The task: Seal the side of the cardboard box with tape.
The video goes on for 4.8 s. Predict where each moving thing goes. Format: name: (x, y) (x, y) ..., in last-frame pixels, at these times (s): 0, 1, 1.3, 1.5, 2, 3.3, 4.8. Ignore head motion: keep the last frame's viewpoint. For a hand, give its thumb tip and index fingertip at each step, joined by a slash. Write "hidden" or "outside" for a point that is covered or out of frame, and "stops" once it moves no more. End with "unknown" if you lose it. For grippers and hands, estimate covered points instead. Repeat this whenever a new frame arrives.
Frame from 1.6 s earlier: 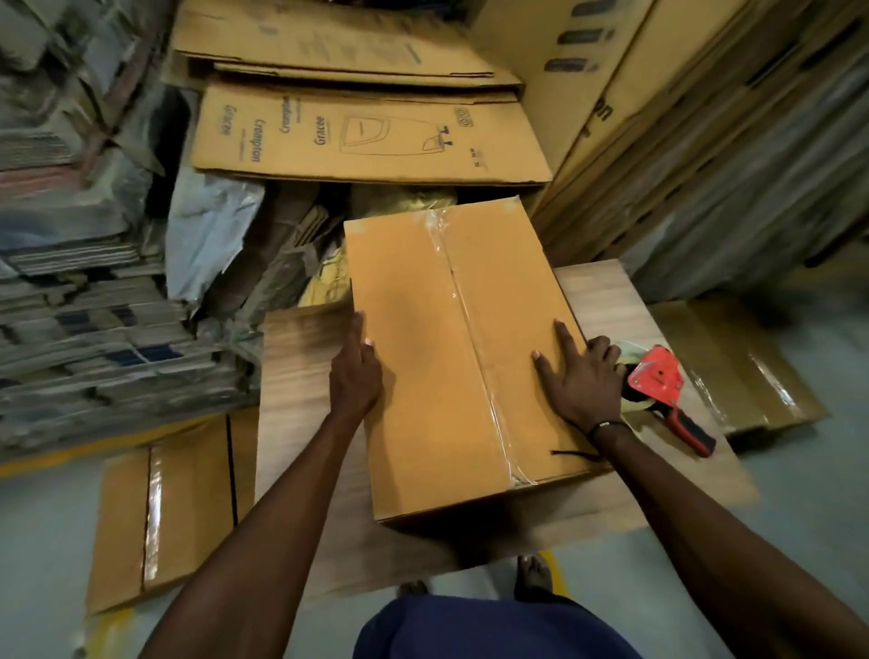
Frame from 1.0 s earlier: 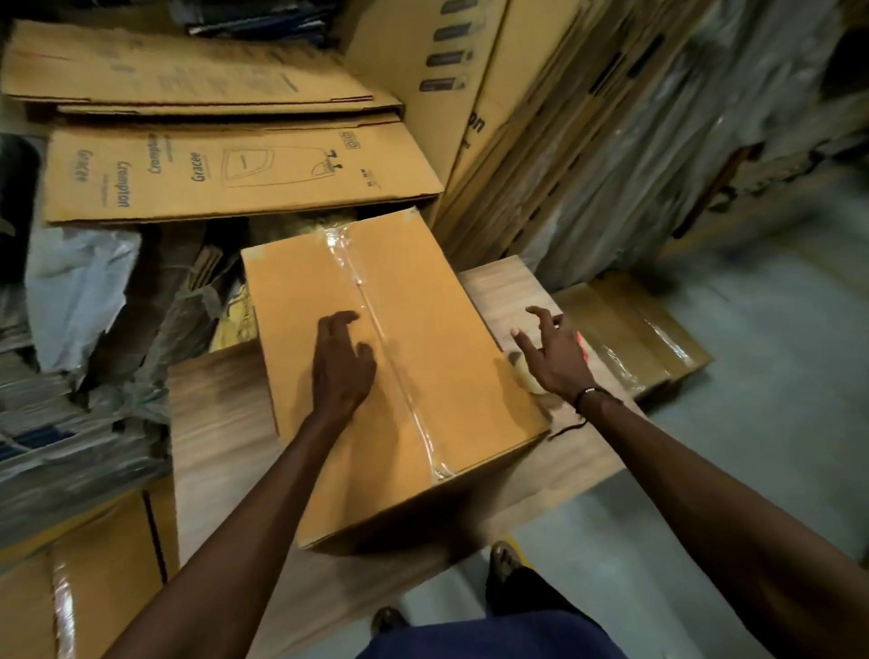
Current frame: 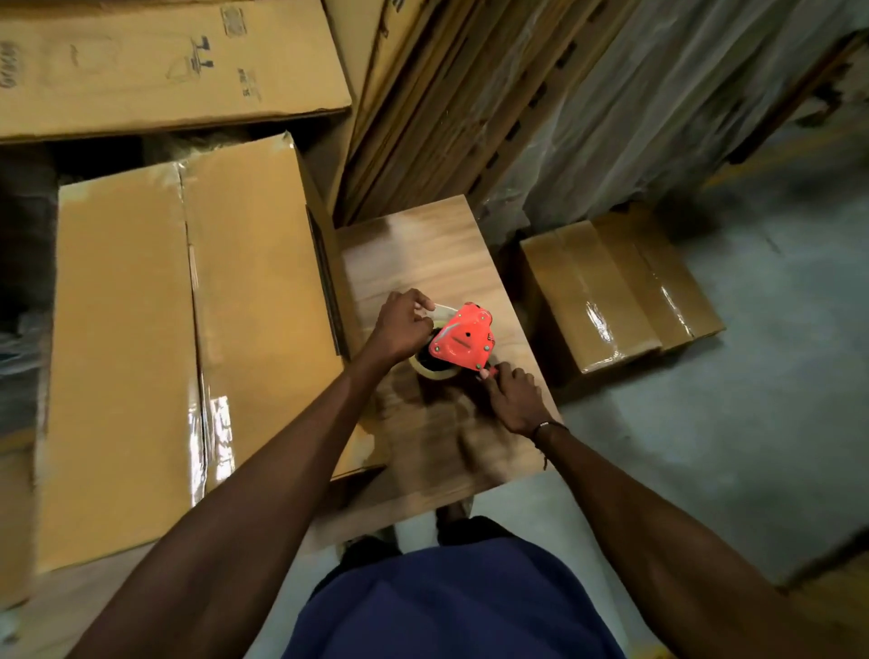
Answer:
red tape dispenser with tape roll: (462, 345) (371, 240) (226, 287) (161, 332) (56, 397) (152, 502) (237, 472)
left hand: (422, 324)/(431, 315) (291, 278)/(316, 293) (184, 366)/(210, 309) (122, 409)/(149, 368) (38, 502)/(44, 483) outside/(0, 586) (67, 538)/(51, 547)
right hand: (484, 375)/(497, 380) (403, 255)/(408, 308) (267, 310)/(279, 338) (166, 360)/(207, 388) (58, 398)/(51, 477) (159, 481)/(226, 533) (256, 450)/(301, 472)

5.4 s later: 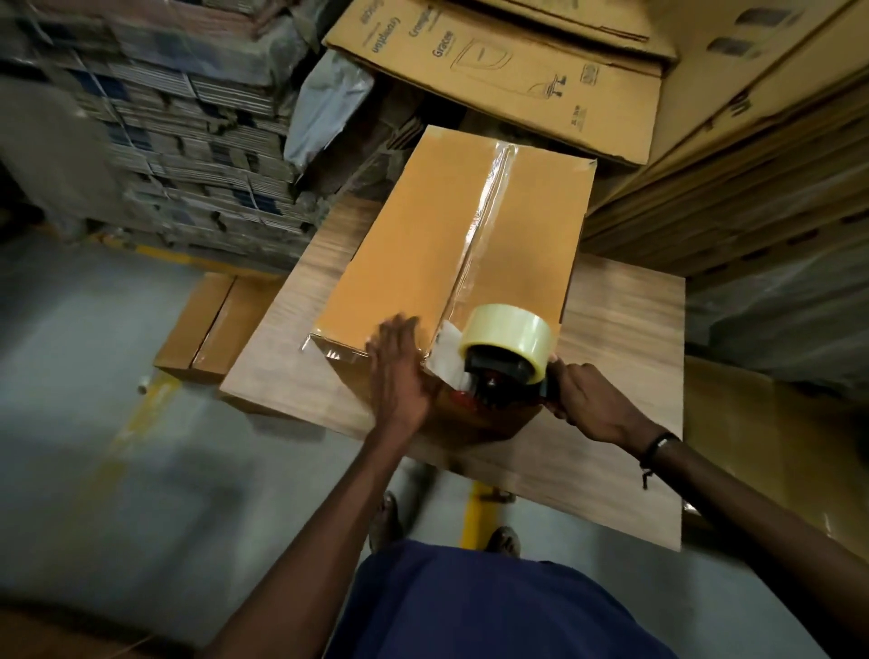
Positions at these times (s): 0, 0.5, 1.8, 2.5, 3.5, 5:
red tape dispenser with tape roll: (501, 364) (566, 378) (595, 401) (587, 394) (620, 392) (625, 407)
left hand: (434, 369)/(416, 318) (459, 359)/(430, 322) (544, 362)/(524, 373) (591, 342)/(565, 381) (561, 355)/(551, 378) (561, 362)/(555, 376)
right hand: (550, 351)/(557, 413) (615, 384)/(616, 411) (658, 383)/(672, 437) (645, 378)/(650, 410) (629, 436)/(634, 443) (555, 392)/(548, 401)

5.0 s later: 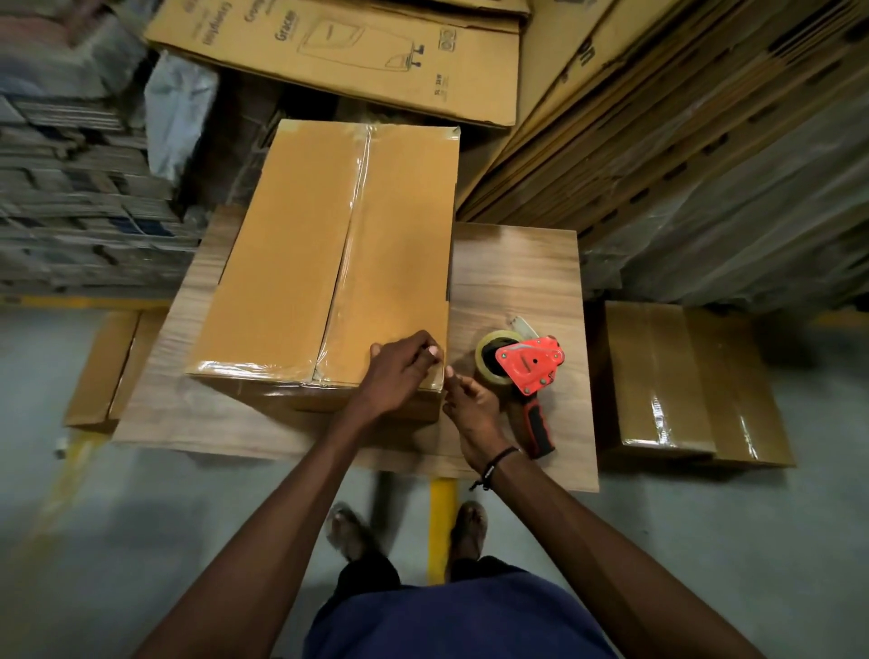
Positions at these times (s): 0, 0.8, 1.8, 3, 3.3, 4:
brown cardboard box: (337, 258) (337, 258) (336, 273) stops
left hand: (436, 344)/(437, 357) (358, 349)/(367, 351) (292, 395)/(311, 363) (207, 386)/(223, 337) (182, 392)/(212, 346) (194, 382)/(204, 348)
right hand: (445, 372)/(442, 382) (449, 336)/(463, 351) (365, 399)/(348, 375) (435, 392)/(402, 363) (446, 406)/(411, 362) (435, 395)/(402, 360)

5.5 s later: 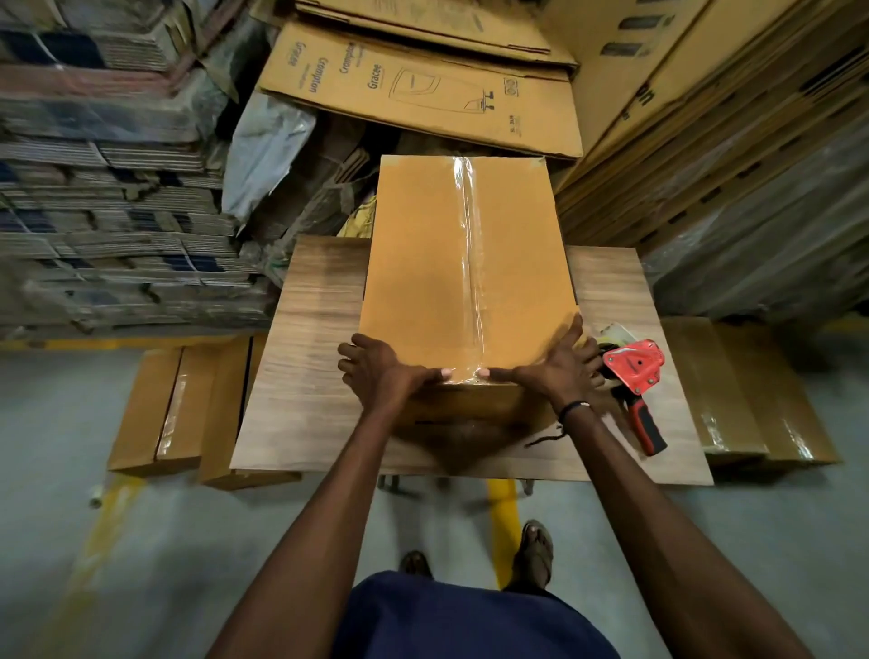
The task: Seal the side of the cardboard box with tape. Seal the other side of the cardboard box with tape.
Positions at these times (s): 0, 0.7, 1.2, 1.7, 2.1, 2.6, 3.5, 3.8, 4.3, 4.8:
brown cardboard box: (470, 283) (472, 283) (434, 300) (425, 306) (424, 303) (421, 304) (416, 306) (417, 308) (423, 303) (425, 314)
left hand: (449, 372)/(360, 344) (431, 371)/(354, 346) (412, 392)/(365, 393) (364, 327)/(338, 364) (333, 267)/(293, 224) (313, 265)/(283, 225) (287, 286)/(256, 259) (287, 284)/(256, 259) (321, 353)/(262, 339) (304, 353)/(254, 328)
right hand: (485, 374)/(580, 315) (485, 372)/(576, 316) (500, 360)/(563, 289) (494, 330)/(518, 300) (361, 380)/(401, 326) (363, 374)/(375, 332) (405, 388)/(408, 341) (419, 382)/(417, 337) (461, 349)/(469, 313) (422, 371)/(482, 357)

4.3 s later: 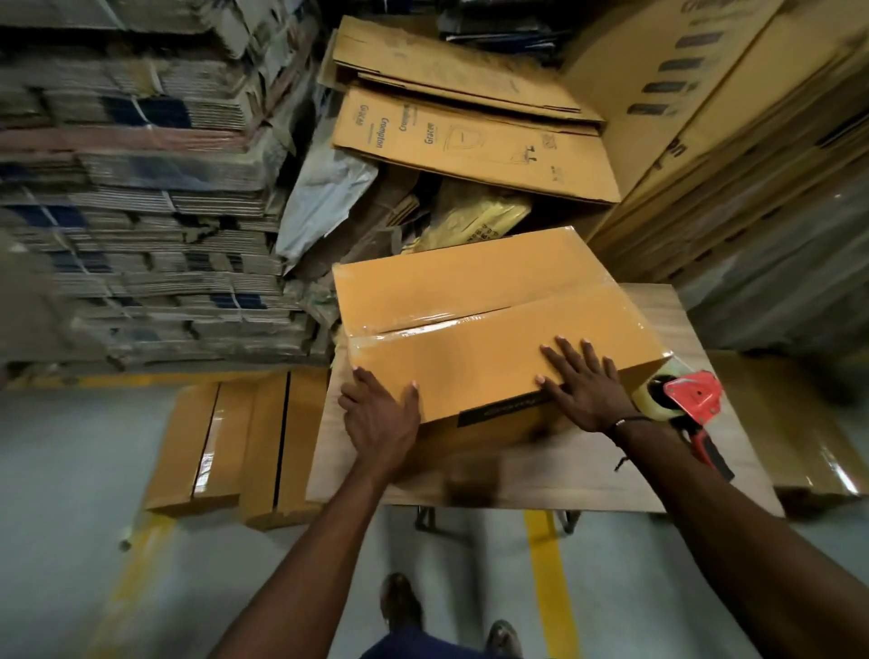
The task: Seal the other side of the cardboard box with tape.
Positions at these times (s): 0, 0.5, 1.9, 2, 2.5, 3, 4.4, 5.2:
brown cardboard box: (496, 337) (499, 348) (515, 333) (522, 331) (531, 303) stops
red tape dispenser with tape roll: (686, 405) (686, 405) (686, 405) (686, 405) (686, 405) (686, 405) (738, 275) (513, 304)
left hand: (415, 385)/(354, 372) (401, 384)/(349, 362) (440, 379)/(405, 365) (449, 379)/(412, 367) (476, 346)/(434, 342) (580, 330)/(567, 304) (661, 304)/(674, 327) (461, 354)/(474, 351)
right hand: (544, 380)/(546, 346) (508, 401)/(562, 387) (578, 388)/(616, 379) (585, 379)/(620, 369) (596, 340)/(629, 327) (691, 357)/(701, 356) (780, 276)/(749, 332) (559, 294)/(559, 356)

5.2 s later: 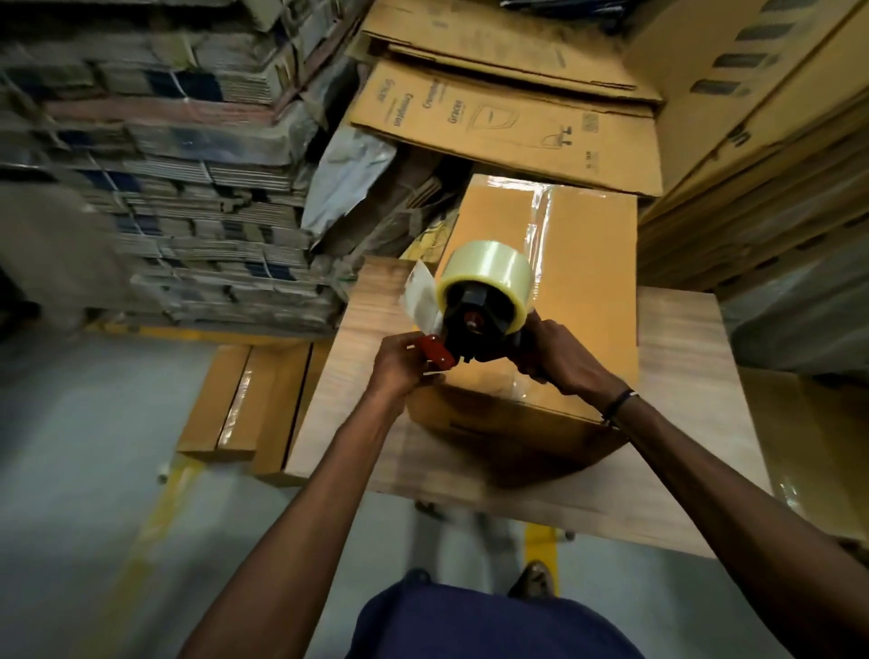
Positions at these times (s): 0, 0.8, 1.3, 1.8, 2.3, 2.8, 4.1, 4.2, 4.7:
brown cardboard box: (536, 306) (536, 306) (536, 306) (536, 306) (524, 310) stops
red tape dispenser with tape roll: (478, 310) (479, 367) (473, 370) (469, 366) (495, 372) (583, 397) (648, 418) (673, 421) (672, 423)
left hand: (425, 355)/(437, 353) (379, 358)/(382, 371) (390, 367)/(389, 384) (402, 352)/(395, 362) (421, 368)/(399, 365) (451, 375)/(402, 339) (583, 421)/(585, 362) (593, 416)/(589, 368) (611, 388)/(596, 391)
right hand: (524, 304)/(523, 371) (520, 354)/(526, 416) (518, 359)/(524, 408) (513, 351)/(518, 406) (540, 360)/(552, 403) (631, 404)/(633, 415) (707, 440)/(699, 432) (729, 447)/(723, 436) (734, 441)/(723, 435)

